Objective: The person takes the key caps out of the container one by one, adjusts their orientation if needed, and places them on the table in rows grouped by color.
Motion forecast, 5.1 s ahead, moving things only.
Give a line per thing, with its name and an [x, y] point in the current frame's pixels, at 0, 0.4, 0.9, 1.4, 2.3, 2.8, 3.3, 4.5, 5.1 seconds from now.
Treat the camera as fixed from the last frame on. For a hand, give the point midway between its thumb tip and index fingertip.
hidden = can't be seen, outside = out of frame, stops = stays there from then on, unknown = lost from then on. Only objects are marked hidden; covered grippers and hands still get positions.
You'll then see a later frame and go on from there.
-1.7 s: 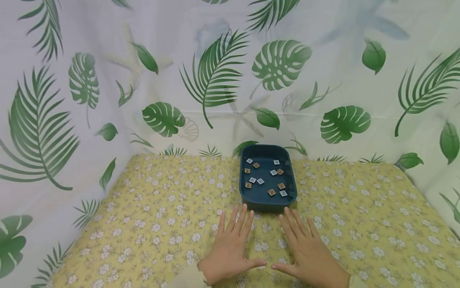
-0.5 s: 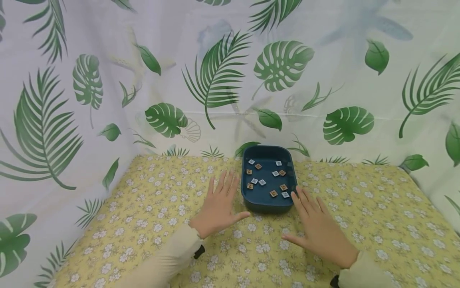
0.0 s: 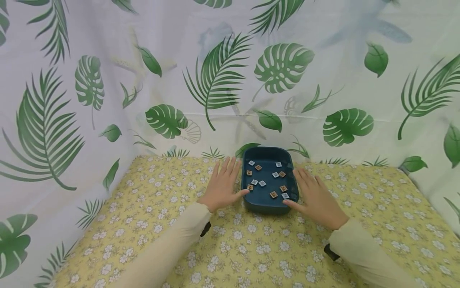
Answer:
right hand: [291, 183] [292, 176] [291, 178] [289, 175] [276, 147] [269, 153] [261, 156] [261, 165] [260, 167]

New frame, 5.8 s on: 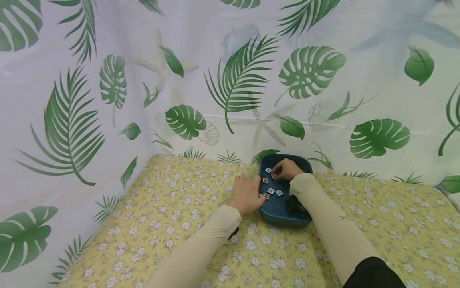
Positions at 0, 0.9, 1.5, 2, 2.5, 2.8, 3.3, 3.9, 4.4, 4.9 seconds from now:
peach key cap: [275, 176] [279, 165] [286, 169] [293, 178] [306, 190] [316, 198] [323, 201] [330, 202] [334, 206] [343, 213]
right hand: [276, 174] [281, 165] [287, 168] [293, 177] [307, 189] [314, 194] [322, 196] [328, 197] [333, 203] [338, 207]

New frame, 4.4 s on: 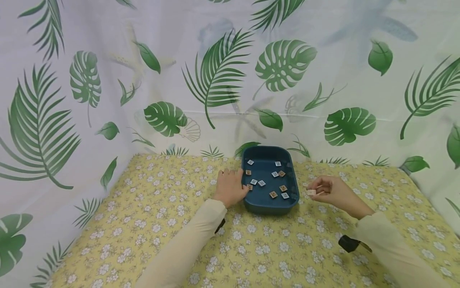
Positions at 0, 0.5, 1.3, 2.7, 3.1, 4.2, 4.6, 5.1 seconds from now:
peach key cap: [311, 192] [319, 198] [319, 206] [316, 215] stops
right hand: [310, 189] [316, 193] [317, 200] [314, 211] [314, 211] [310, 168] [292, 154] [271, 149]

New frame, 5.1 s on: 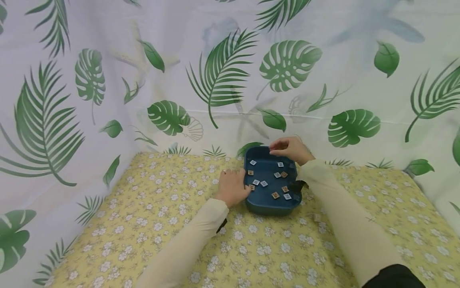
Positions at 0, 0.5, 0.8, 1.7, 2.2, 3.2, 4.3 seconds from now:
peach key cap: [251, 173] [251, 173] [251, 173] [251, 172] [251, 172] [270, 159] [292, 168]
right hand: [274, 150] [261, 158] [258, 163] [256, 171] [256, 172] [272, 158] [293, 168]

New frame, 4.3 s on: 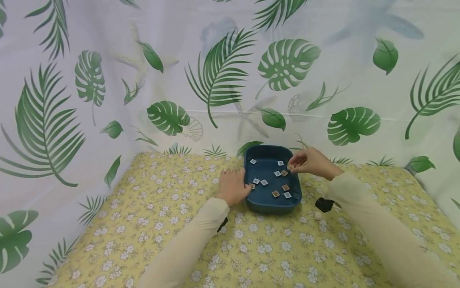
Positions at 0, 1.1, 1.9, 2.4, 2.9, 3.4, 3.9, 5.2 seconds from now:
peach key cap: [291, 166] [310, 178] [316, 182] [324, 187] [334, 194] [335, 199] [333, 207] [328, 216]
right hand: [292, 167] [309, 176] [313, 180] [321, 185] [328, 192] [332, 196] [330, 203] [326, 212]

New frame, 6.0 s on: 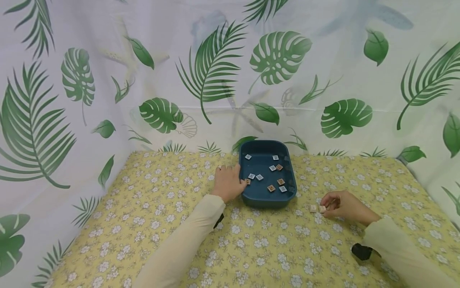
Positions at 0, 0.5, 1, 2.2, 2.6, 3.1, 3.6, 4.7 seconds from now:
peach key cap: [279, 167] [279, 167] [279, 167] [279, 167] hidden hidden hidden [266, 159]
right hand: [321, 205] [321, 204] [320, 178] [277, 161] unknown

